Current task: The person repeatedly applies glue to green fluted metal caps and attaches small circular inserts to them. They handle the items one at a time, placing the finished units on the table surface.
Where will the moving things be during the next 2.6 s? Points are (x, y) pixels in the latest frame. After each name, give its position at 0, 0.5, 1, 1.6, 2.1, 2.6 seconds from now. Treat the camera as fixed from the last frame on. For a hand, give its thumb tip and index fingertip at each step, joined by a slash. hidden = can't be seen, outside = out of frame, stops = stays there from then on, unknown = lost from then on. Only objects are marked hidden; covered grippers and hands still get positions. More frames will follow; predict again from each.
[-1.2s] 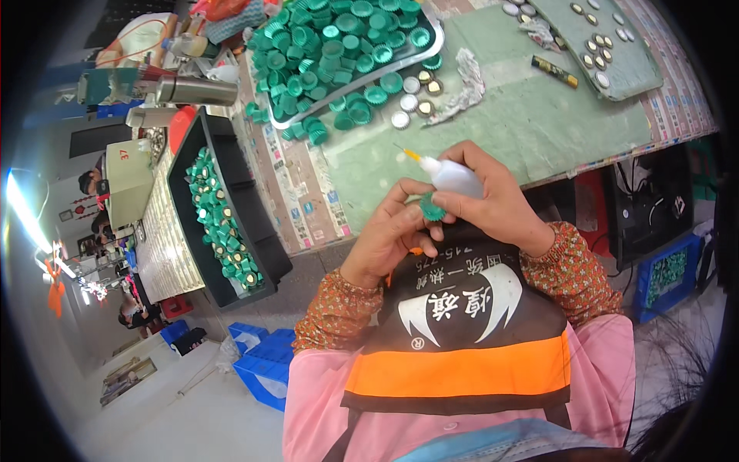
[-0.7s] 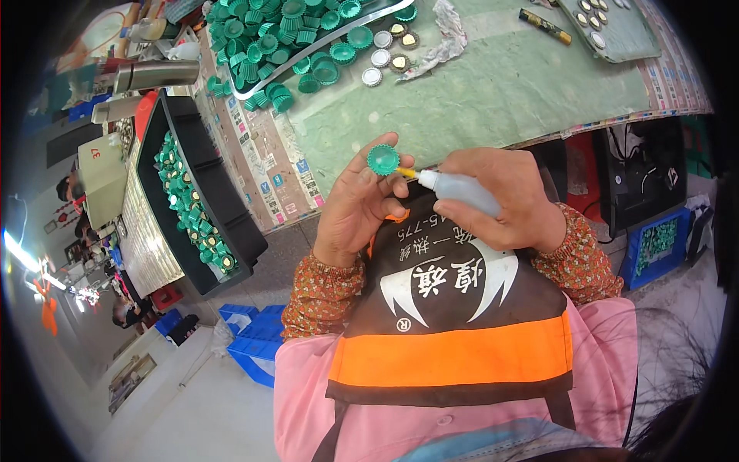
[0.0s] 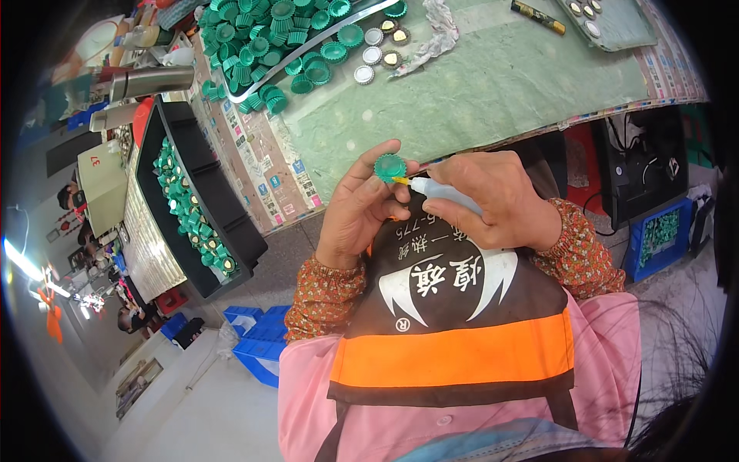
green fluted cap: (390, 167) (394, 172) (394, 178) (379, 174) (381, 176) (361, 166)
white glue bottle with yellow nozzle: (446, 195) (449, 192) (454, 185) (463, 171) (446, 186) (509, 74)
left hand: (377, 175)/(389, 142) (380, 179)/(402, 156) (375, 179)/(401, 167) (373, 180)/(377, 166) (383, 186)/(375, 162) (370, 182)/(348, 151)
right hand: (435, 210)/(441, 180) (437, 208)/(449, 181) (441, 197)/(454, 172) (450, 182)/(459, 160) (435, 197)/(441, 170) (501, 74)/(502, 61)

